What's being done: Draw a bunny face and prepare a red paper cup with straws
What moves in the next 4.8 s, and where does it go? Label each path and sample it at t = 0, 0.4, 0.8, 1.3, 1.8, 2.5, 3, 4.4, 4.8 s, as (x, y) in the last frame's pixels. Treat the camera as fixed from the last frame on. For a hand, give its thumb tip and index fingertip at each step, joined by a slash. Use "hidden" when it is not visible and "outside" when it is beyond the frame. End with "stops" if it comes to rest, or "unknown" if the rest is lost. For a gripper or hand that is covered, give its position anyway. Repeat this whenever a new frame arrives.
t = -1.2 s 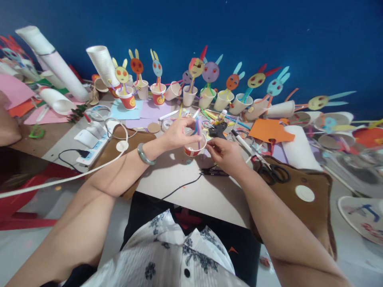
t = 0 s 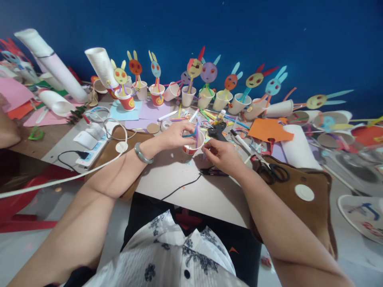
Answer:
right hand: (202, 149)/(205, 153) (196, 155)/(204, 151) (194, 159)/(196, 143) (194, 160)/(196, 142) (194, 159)/(196, 143) (194, 157)/(196, 143) (194, 158)/(196, 145) (193, 158)/(194, 146) (191, 160)/(196, 146)

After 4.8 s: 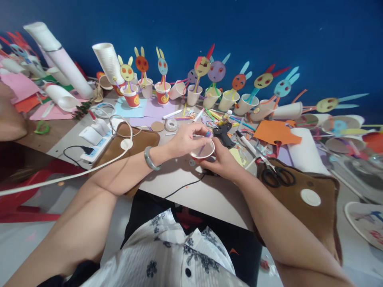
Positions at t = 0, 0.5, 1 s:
right hand: (195, 160)/(201, 146) (196, 158)/(204, 144) (195, 158)/(201, 134)

